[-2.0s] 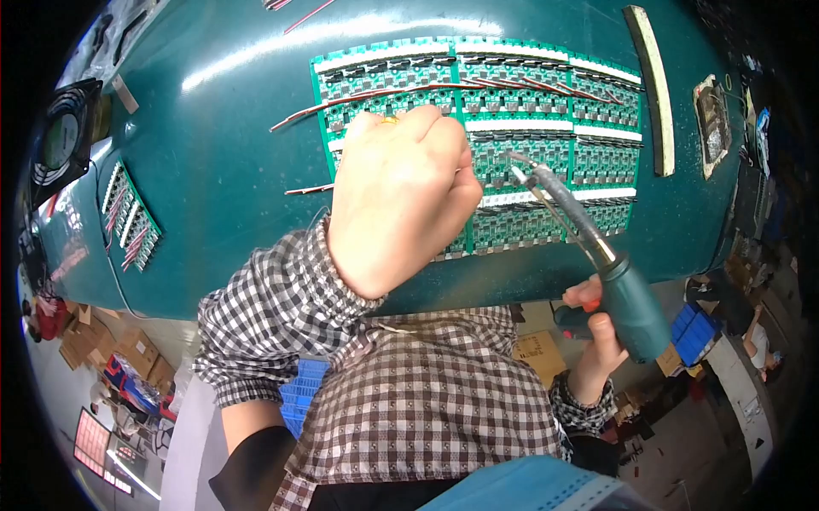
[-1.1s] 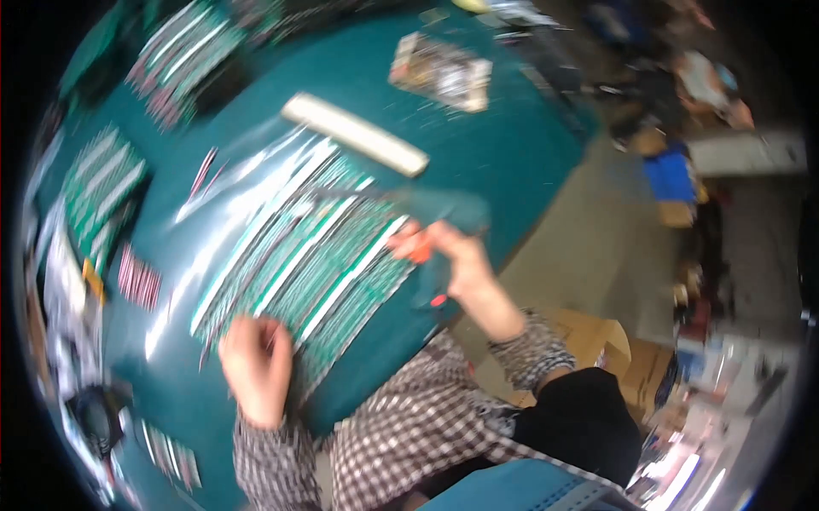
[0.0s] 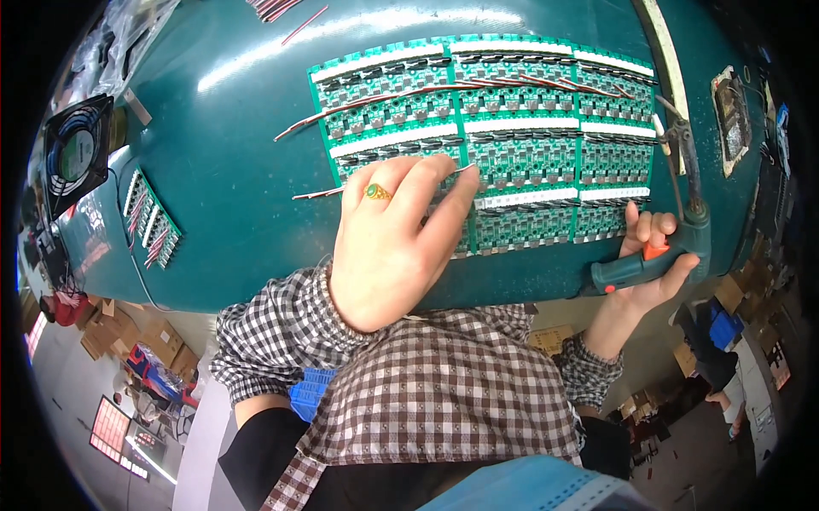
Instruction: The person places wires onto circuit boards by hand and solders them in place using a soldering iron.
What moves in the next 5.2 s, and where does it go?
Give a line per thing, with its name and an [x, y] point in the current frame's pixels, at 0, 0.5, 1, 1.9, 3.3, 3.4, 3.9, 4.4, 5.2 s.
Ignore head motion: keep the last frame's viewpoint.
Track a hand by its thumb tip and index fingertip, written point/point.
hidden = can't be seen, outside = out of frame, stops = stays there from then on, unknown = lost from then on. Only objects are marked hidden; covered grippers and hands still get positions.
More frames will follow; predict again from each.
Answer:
green soldering gun: [695, 224] [695, 225] [696, 225] [691, 225] [681, 247] [681, 240] [696, 239] [663, 180] [683, 260]
short red and white wire: [305, 24] [305, 24] [305, 24] [305, 24] [308, 24] [308, 24] [401, 81] [574, 241] hidden
left hand: [444, 221]/[472, 177] [440, 212]/[478, 173] [439, 228]/[470, 182] [473, 254]/[515, 233] [322, 49]/[310, 21] [306, 27]/[294, 15] [408, 75]/[396, 62] [540, 245]/[562, 251] [467, 160]/[465, 153]
right hand: [698, 267]/[667, 222] [697, 267]/[668, 217] [697, 266]/[671, 217] [691, 265]/[661, 226] [668, 299]/[650, 246] [671, 293]/[651, 241] [682, 298]/[659, 234] [592, 231]/[626, 186] [668, 307]/[657, 250]

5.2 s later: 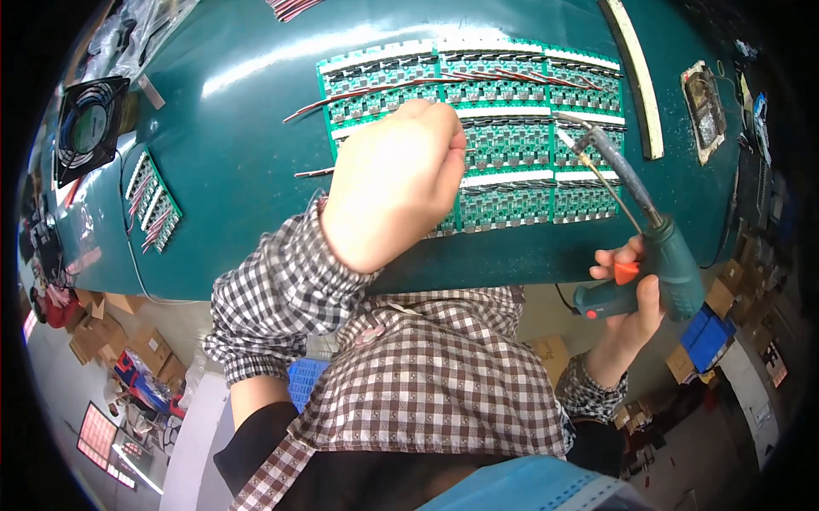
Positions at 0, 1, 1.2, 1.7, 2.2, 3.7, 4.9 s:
green soldering gun: [662, 236] [625, 239] [616, 239] [610, 239] [608, 238] [606, 236] [602, 243]
right hand: [652, 281]/[637, 233] [611, 285]/[606, 247] [600, 284]/[601, 245] [590, 285]/[596, 247] [585, 287]/[593, 250] [584, 288]/[594, 249] [579, 289]/[583, 255]

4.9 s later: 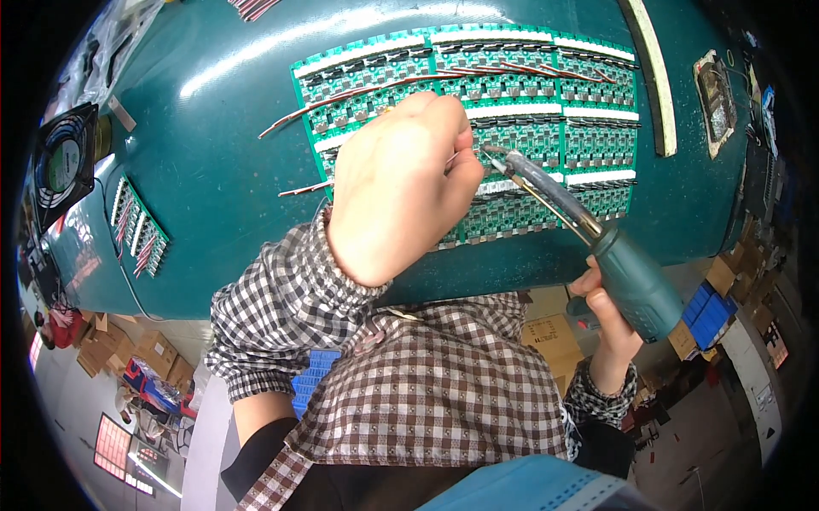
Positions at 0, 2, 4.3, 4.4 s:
right hand: [585, 294]/[590, 255] [589, 298]/[595, 256] [578, 300]/[597, 259] [564, 306]/[600, 258]

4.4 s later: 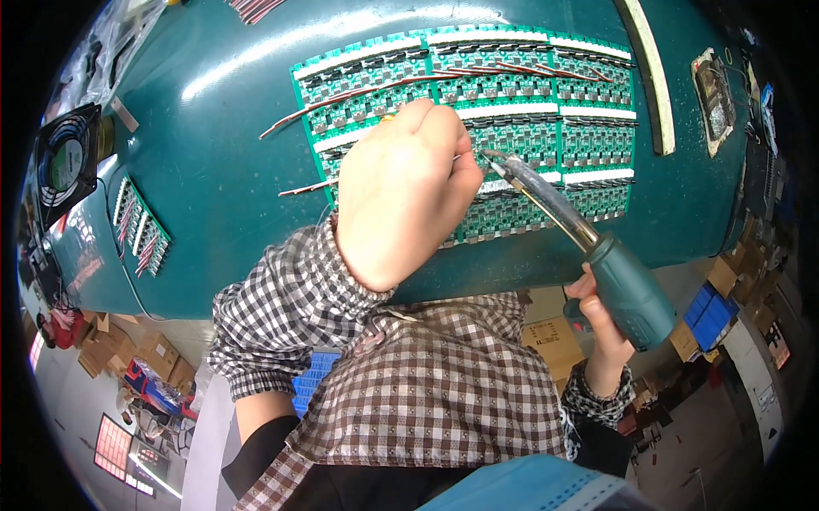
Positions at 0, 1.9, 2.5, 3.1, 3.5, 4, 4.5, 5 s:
green soldering gun: [604, 253] [600, 251] [640, 241] [690, 215] [689, 206] [688, 200] stops
short red and white wire: [457, 157] [458, 158] [454, 160] [440, 157] stops
left hand: [454, 156]/[453, 149] [455, 156]/[452, 151] [455, 156]/[452, 150] [359, 138]/[347, 113] [290, 52]/[276, 42] [294, 1]/outside outside outside
right hand: [563, 305]/[600, 256] [563, 301]/[594, 258] [621, 287]/[615, 242] [692, 244]/[663, 212] [690, 237]/[665, 204] [688, 218]/[667, 192] stops

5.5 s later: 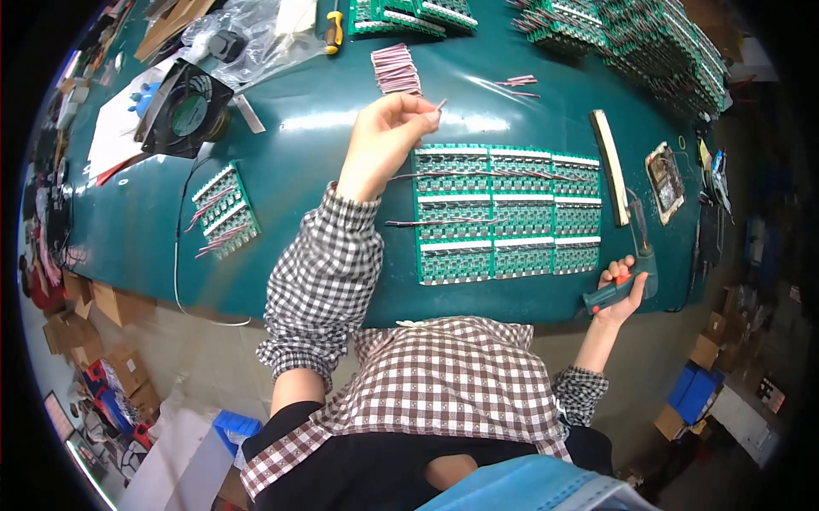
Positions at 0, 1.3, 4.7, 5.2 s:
green soldering gun: [645, 258] [627, 280] [588, 281] [586, 281]
short red and white wire: [433, 111] [493, 217] stops
left hand: [435, 118]/[433, 114] [495, 218]/[491, 214] [494, 218]/[496, 215] unknown
right hand: [646, 275]/[628, 261] [622, 312]/[606, 286] [575, 310]/[576, 291] [574, 308]/[575, 289]

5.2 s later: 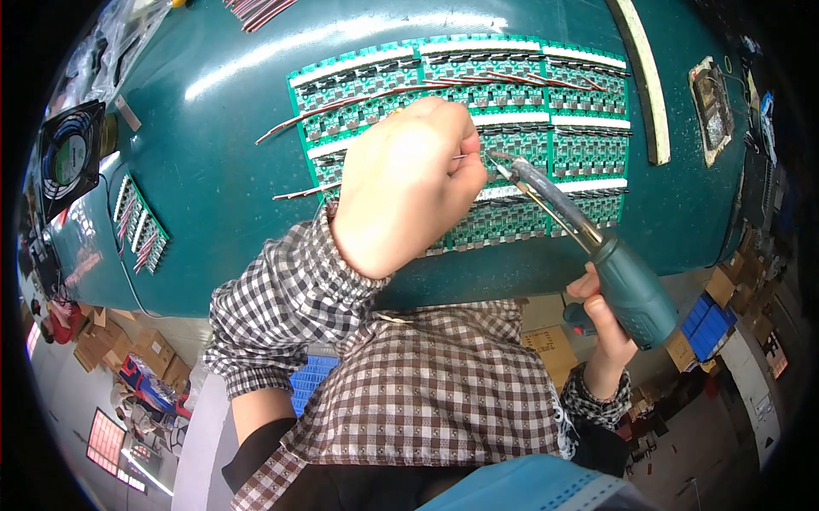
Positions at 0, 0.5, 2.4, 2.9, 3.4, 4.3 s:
green soldering gun: [608, 254] [609, 253] [603, 257] [700, 273] [737, 238] [720, 219]
short red and white wire: [462, 159] [461, 158] hidden [453, 166] [425, 162] [400, 162]
right hand: [586, 300]/[591, 261] [585, 302]/[591, 261] [562, 308]/[594, 263] [684, 302]/[680, 264] [715, 244]/[729, 242] [721, 252]/[735, 230]

